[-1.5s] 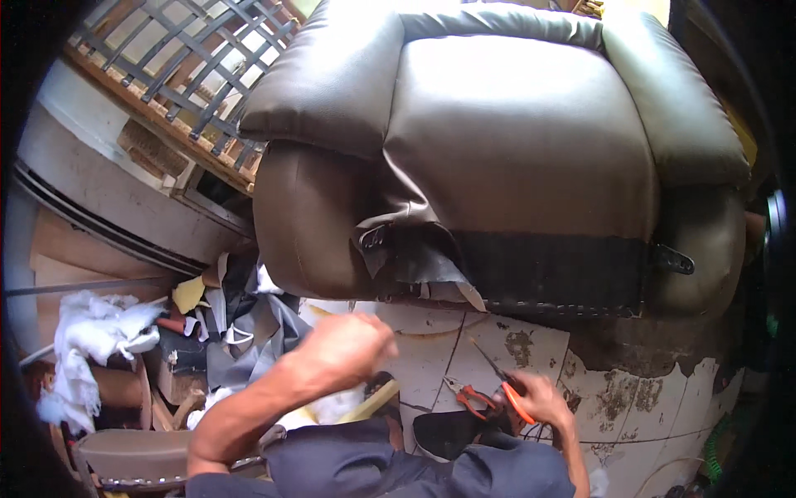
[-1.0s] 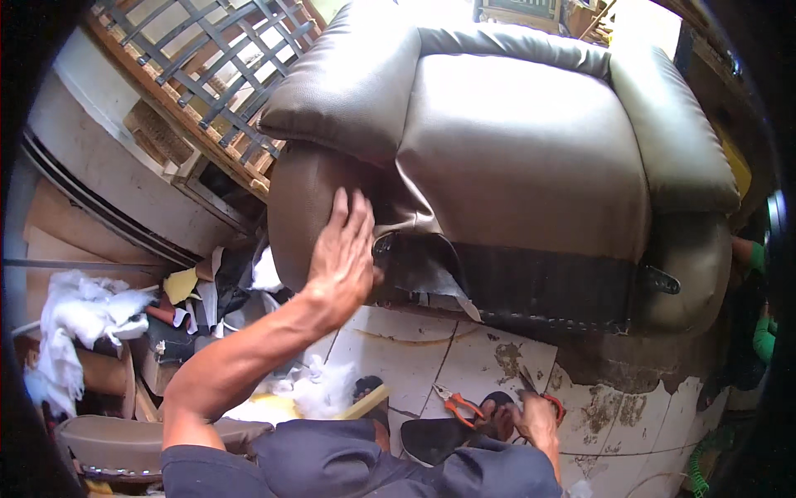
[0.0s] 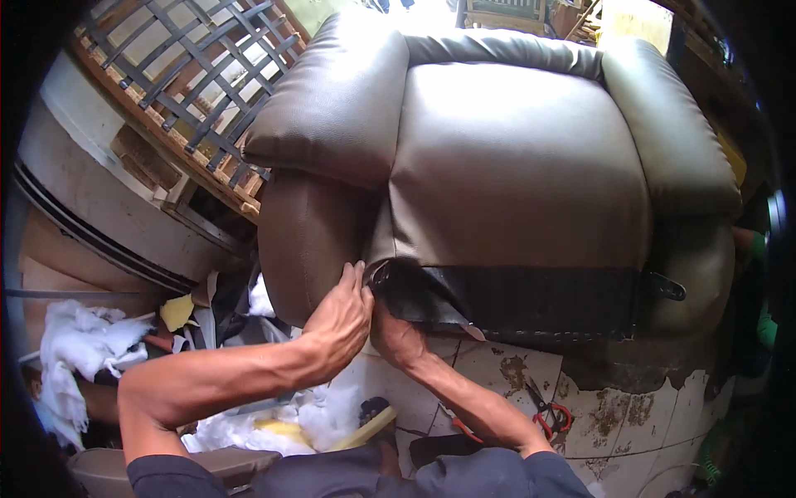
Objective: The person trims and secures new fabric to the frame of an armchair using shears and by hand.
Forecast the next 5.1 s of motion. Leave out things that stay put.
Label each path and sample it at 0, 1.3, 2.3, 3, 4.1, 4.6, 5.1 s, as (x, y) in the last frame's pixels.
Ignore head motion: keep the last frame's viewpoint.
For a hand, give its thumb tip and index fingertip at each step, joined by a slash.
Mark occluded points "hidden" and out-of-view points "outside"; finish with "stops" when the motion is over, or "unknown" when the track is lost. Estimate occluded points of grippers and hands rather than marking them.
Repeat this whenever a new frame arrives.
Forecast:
orange-handled shears: (547, 412) hidden (541, 409) (533, 413) (447, 376) (434, 327) (435, 309)
dark grey fabric piece: (408, 294) (400, 292) (417, 288) (449, 321) (407, 319) (401, 318) (401, 325)
brown leather cover with black fabric edge: (404, 259) (397, 254) (418, 250) (426, 249) (411, 255) stops
left hand: (358, 313)/(359, 282) (392, 315)/(382, 304) (372, 250)/(382, 244) (435, 292)/(425, 294) (405, 351)/(406, 364) (409, 358)/(413, 362) (409, 363)/(412, 368)
right hand: (376, 310)/(370, 286) (425, 268)/(409, 242) (546, 423)/(558, 403) (522, 421)/(536, 407) (437, 370)/(434, 381) (436, 329)/(428, 350) (445, 308)/(440, 321)

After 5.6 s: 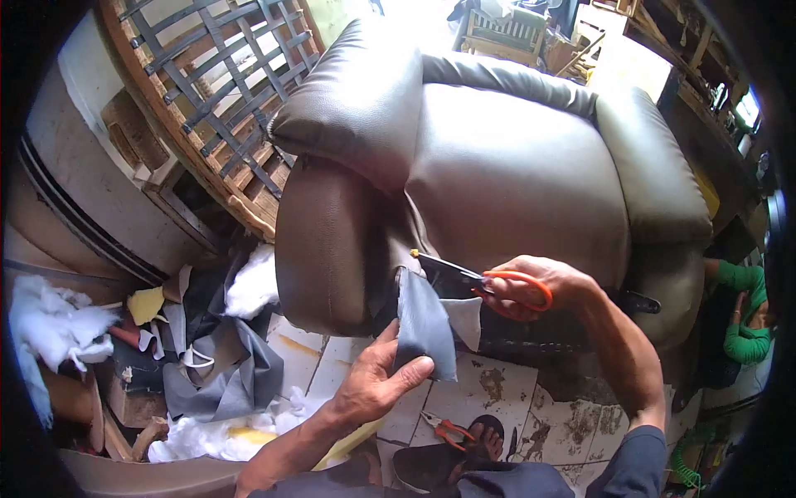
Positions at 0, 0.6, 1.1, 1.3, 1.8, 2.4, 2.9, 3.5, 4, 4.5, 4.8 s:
orange-handled shears: (483, 278) (445, 229) (400, 218) (398, 215) (392, 231) (533, 428) hidden hidden hidden hidden hidden
dark grey fabric piece: (423, 326) (464, 328) (463, 346) (470, 356) (451, 377) (430, 397) stops
brown leather cover with black fabric edge: (417, 247) (416, 255) (413, 256) (423, 264) (423, 264) (423, 264) (407, 266) (401, 270) (401, 265) (396, 248) (395, 249)
left hand: (431, 362)/(437, 358) (463, 365)/(466, 355) (435, 390)/(458, 373) (430, 395)/(446, 390) (407, 497)/(428, 492) (377, 291)/(385, 260) (371, 256)/(361, 254) (360, 254)/(348, 253) (369, 244)/(354, 243) (372, 237)/(366, 230) (375, 245)/(369, 244)
right hand: (485, 279)/(492, 307) (473, 245)/(489, 247) (453, 222)/(463, 210) (463, 228)/(467, 213) (474, 249)/(469, 227) (536, 429)/(550, 424) (416, 318)/(415, 280) (423, 322)/(406, 288) (421, 314)/(412, 288) (407, 272)/(403, 258) (417, 263)/(411, 257)

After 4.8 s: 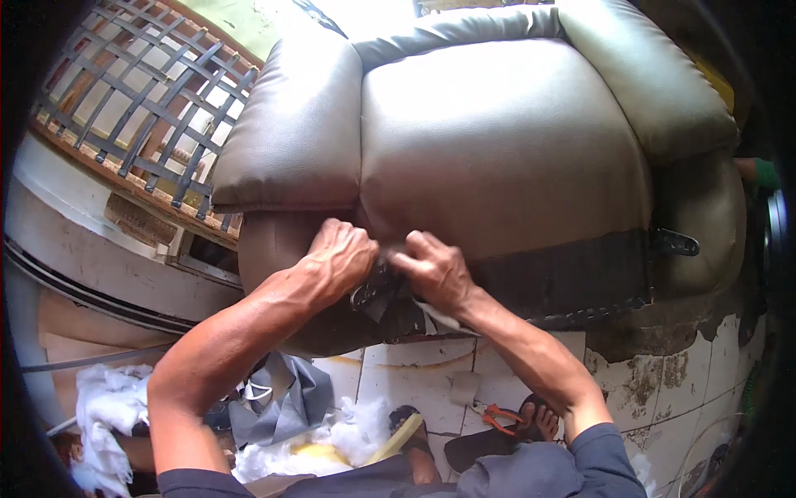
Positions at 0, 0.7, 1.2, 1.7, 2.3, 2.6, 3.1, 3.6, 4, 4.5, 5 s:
brown leather cover with black fabric edge: (383, 253) (386, 264) (381, 254) (388, 251) (380, 241) (387, 251) (396, 254) (398, 266) (392, 270) (397, 270) (398, 272)
left hand: (365, 253)/(361, 253) (348, 283)/(349, 277) (356, 269)/(351, 271) (381, 261)/(350, 256) (366, 252)/(360, 245) (368, 252)/(360, 251) (365, 256)/(359, 256) (364, 258)/(353, 260) stops
right hand: (410, 260)/(401, 256) (408, 279)/(407, 265) (401, 270)/(400, 265) (405, 255)/(405, 247) (399, 266)/(393, 251) (400, 270)/(397, 264) (406, 291)/(406, 278) (415, 343)/(411, 328) (388, 347)/(379, 319) (389, 313)/(385, 306) (388, 323)/(388, 319)

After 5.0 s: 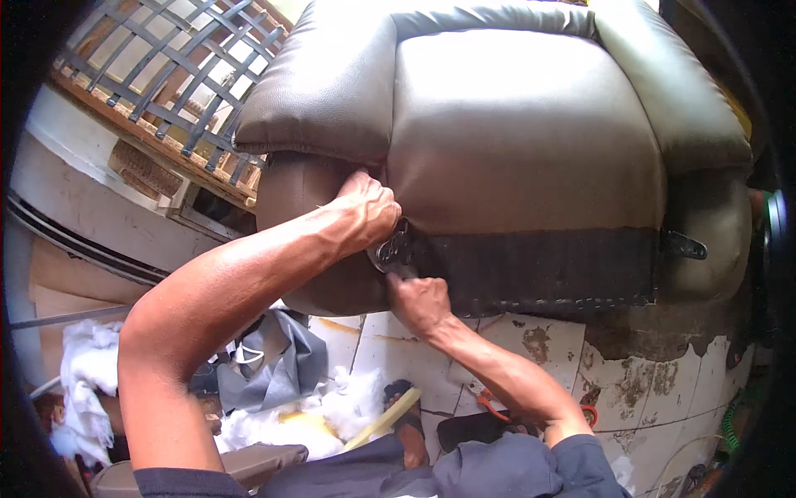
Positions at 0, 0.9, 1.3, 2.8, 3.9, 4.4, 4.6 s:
brown leather cover with black fabric edge: (413, 239) (412, 236) (411, 238) (399, 213) (402, 222) (396, 222) (393, 222)
left hand: (379, 220)/(369, 223) (349, 252)/(377, 244) (356, 291)/(350, 257) (385, 297)/(382, 267) (376, 297)/(374, 263) (352, 303)/(355, 268) (357, 297)/(355, 265)
right hand: (395, 292)/(396, 287) (392, 285)/(400, 292) (391, 286)/(394, 280) (428, 215)/(404, 188) (404, 293)/(401, 268) (350, 239)/(357, 242) (345, 231)/(349, 239)

